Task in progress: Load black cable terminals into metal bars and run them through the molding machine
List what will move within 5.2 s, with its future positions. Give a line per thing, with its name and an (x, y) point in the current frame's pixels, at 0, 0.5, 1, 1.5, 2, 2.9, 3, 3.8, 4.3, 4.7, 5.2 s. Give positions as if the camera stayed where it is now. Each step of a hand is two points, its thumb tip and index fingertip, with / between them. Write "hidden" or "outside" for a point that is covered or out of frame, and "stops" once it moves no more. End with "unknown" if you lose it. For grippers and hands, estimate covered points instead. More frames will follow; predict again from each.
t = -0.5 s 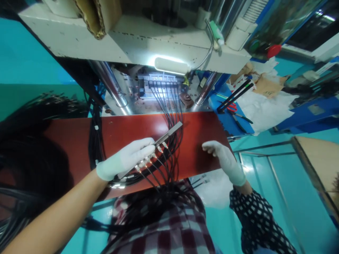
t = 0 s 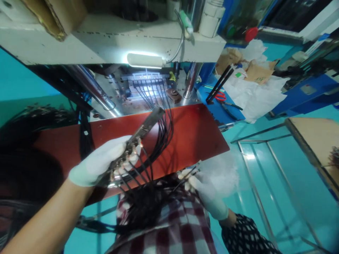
bunch of black cables with terminals: (147, 189) (150, 185) (151, 177) (153, 178) (151, 177) (151, 177) (152, 178) (151, 178) (151, 178) (150, 178) (147, 180)
left hand: (129, 143)/(134, 150) (129, 142)/(130, 150) (132, 139)/(132, 149) (135, 142)/(132, 150) stops
right hand: (188, 176)/(182, 179) (166, 130)/(161, 128) (150, 133)/(151, 142) (149, 134)/(151, 144) (158, 136)/(159, 137) (152, 130)/(157, 136) (151, 129)/(156, 135) (156, 134)/(156, 132) (155, 135)/(156, 139) (151, 139)/(151, 137) (144, 146)/(146, 144)

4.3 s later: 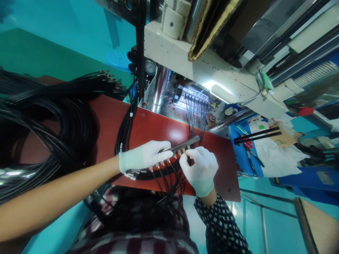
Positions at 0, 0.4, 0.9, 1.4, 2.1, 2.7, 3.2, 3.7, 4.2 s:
slotted metal bar: (171, 151) (170, 150) (169, 150) (167, 149) (167, 149) (167, 148) (167, 148) (189, 157) (205, 168)
bunch of black cables with terminals: (171, 194) (171, 194) (169, 194) (167, 195) (168, 196) (168, 196) (159, 205) (177, 195) (184, 199)
bunch of black cables with terminals: (172, 168) (172, 168) (172, 168) (172, 168) (172, 168) (172, 168) (172, 168) (172, 168) (184, 155)
left hand: (175, 153)/(163, 157) (175, 151)/(164, 156) (174, 152)/(164, 156) (174, 150)/(163, 156) (173, 149)/(164, 155) (173, 149)/(164, 155) (172, 148)/(163, 154) (192, 161)/(178, 161) (206, 117)/(204, 124)
right hand: (188, 152)/(187, 156) (184, 155)/(185, 153) (177, 158)/(178, 157) (171, 159)/(172, 162) (174, 160)/(174, 158) (173, 158)/(174, 157) (155, 169)/(156, 172) (205, 153)/(198, 149) (223, 177)/(218, 170)

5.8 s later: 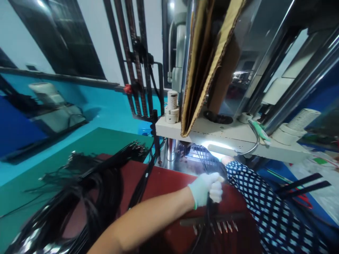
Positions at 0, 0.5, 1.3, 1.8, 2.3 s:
slotted metal bar: (211, 219) (211, 219) (211, 219) (211, 219) (218, 221)
slotted metal bar: hidden (198, 172) (200, 177) (202, 182) (213, 189)
bunch of black cables with terminals: (225, 245) (225, 245) (225, 245) (225, 245) outside
bunch of black cables with terminals: (207, 215) (156, 207) hidden hidden hidden
left hand: (220, 176)/(217, 182) (151, 164)/(157, 169) unknown

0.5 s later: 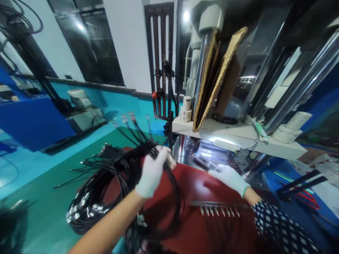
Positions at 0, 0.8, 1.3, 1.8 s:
slotted metal bar: (206, 167) (208, 171) (209, 174) (219, 180)
bunch of black cables with terminals: (222, 236) (222, 236) (222, 236) outside
bunch of black cables with terminals: (172, 183) outside hidden hidden
left hand: (170, 150)/(173, 156) (9, 105)/(2, 110) unknown

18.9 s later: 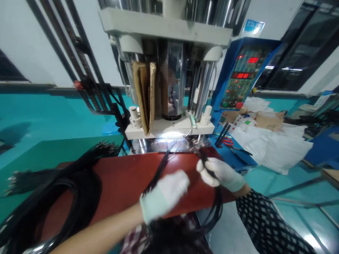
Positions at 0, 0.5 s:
bunch of black cables with terminals: (217, 205) (197, 200)
left hand: (189, 182)/(190, 186) (181, 151)/(186, 152)
right hand: (205, 160)/(199, 167) (178, 166)/(173, 172)

